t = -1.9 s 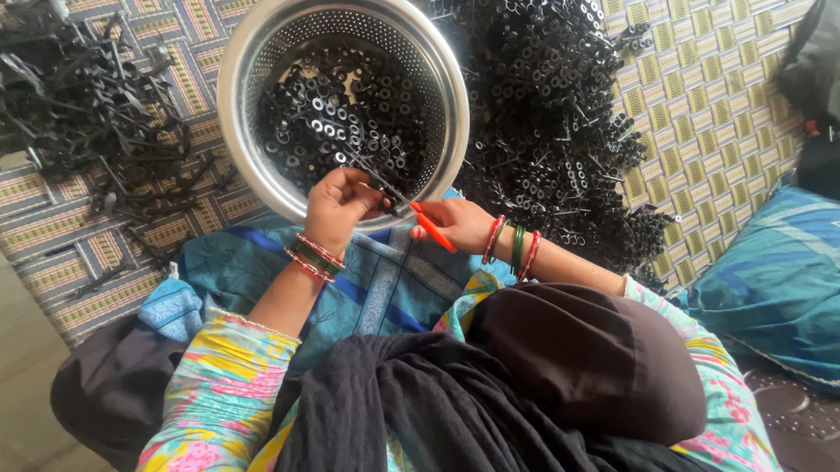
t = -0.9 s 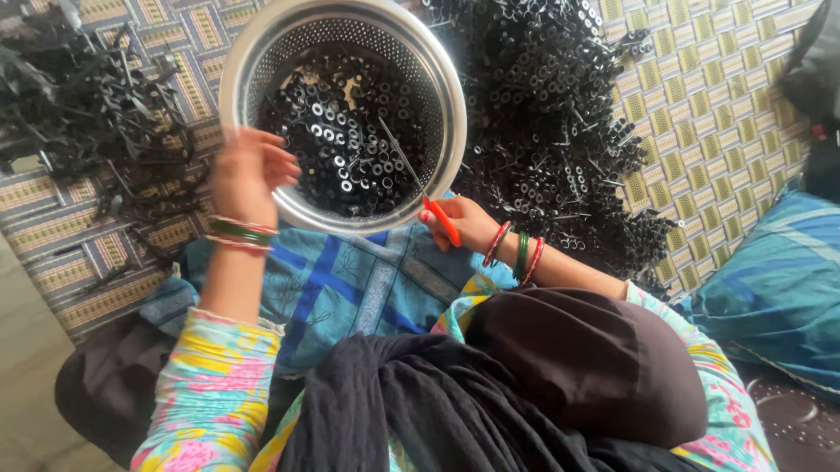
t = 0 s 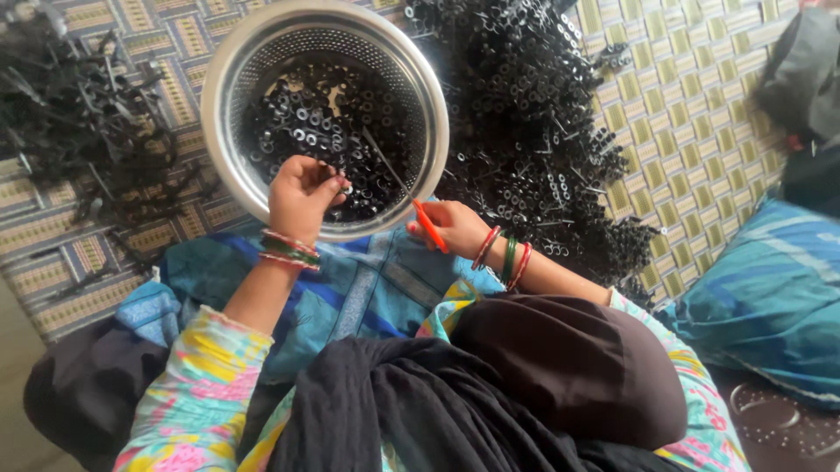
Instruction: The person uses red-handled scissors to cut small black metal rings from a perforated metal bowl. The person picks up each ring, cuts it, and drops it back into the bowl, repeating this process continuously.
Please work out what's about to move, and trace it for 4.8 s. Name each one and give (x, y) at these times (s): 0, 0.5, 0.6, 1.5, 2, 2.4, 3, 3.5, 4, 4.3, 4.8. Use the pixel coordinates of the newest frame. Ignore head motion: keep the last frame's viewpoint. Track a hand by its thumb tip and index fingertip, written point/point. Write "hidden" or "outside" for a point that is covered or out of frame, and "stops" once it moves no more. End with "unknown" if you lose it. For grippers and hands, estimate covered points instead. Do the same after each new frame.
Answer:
red-handled scissors: (408, 193) (396, 212) (396, 212) (396, 212) (401, 201) (395, 217) (397, 214) (403, 207) (404, 198) stops
black sprig of small rings: (336, 180) (340, 191) (340, 192) (355, 203) (332, 171) (346, 191) (362, 204) (301, 163) hidden hidden hidden
left hand: (349, 163)/(336, 153) (374, 189)/(361, 177) (375, 190)/(363, 177) (381, 216)/(380, 200) (342, 171)/(343, 165) (368, 185)/(359, 179) (376, 195)/(373, 180) (307, 163)/(309, 148) (357, 167)/(350, 144) (345, 175)/(343, 142) (351, 188)/(352, 174)
right hand: (402, 226)/(418, 234) (399, 244)/(408, 213) (399, 246)/(408, 215) (392, 243)/(404, 218) (399, 231)/(412, 237) (395, 252)/(403, 225) (391, 245)/(410, 242) (397, 233)/(409, 246) (399, 221)/(415, 243) (399, 219)/(416, 241) (411, 234)/(419, 237)

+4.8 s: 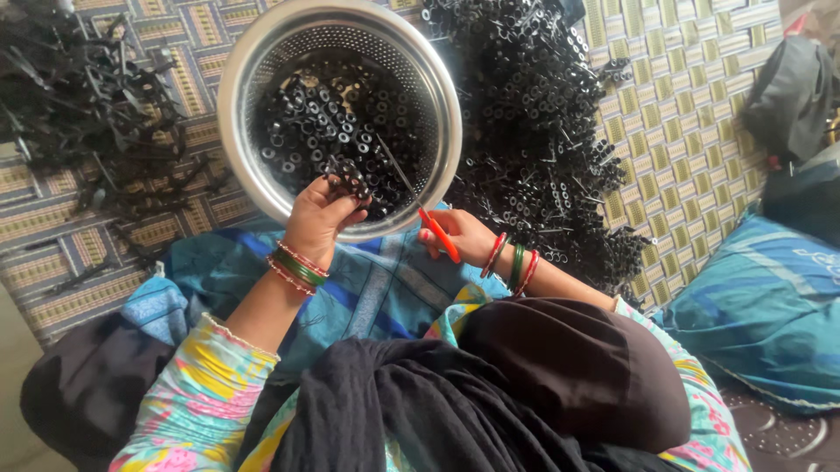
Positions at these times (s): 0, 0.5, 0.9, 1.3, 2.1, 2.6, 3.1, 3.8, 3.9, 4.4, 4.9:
red-handled scissors: (416, 201) (399, 215) (400, 219) (402, 218) (419, 198) (419, 195) (404, 212) (400, 220) (400, 220) (407, 212) (401, 219)
black sprig of small rings: (349, 182) (350, 197) (359, 208) (335, 193) hidden hidden hidden hidden hidden hidden hidden
black sprig of small rings: hidden hidden hidden hidden hidden (320, 169) (348, 190) (364, 205) (364, 204) (353, 211) (359, 196)
left hand: (361, 188)/(363, 173) (378, 193)/(362, 172) (388, 208)/(380, 185) (357, 190)/(351, 175) (338, 178)/(351, 170) (337, 150)/(331, 145) (381, 184)/(370, 170) (392, 208)/(386, 187) (392, 207)/(386, 189) (378, 205)/(385, 194) (373, 179)/(366, 169)
right hand: (417, 235)/(423, 239) (401, 247)/(412, 219) (400, 253)/(405, 220) (402, 250)/(406, 222) (417, 231)/(431, 239) (414, 229)/(426, 235) (404, 244)/(420, 217) (402, 253)/(405, 223) (402, 252)/(407, 224) (402, 241)/(416, 239) (402, 251)/(405, 221)

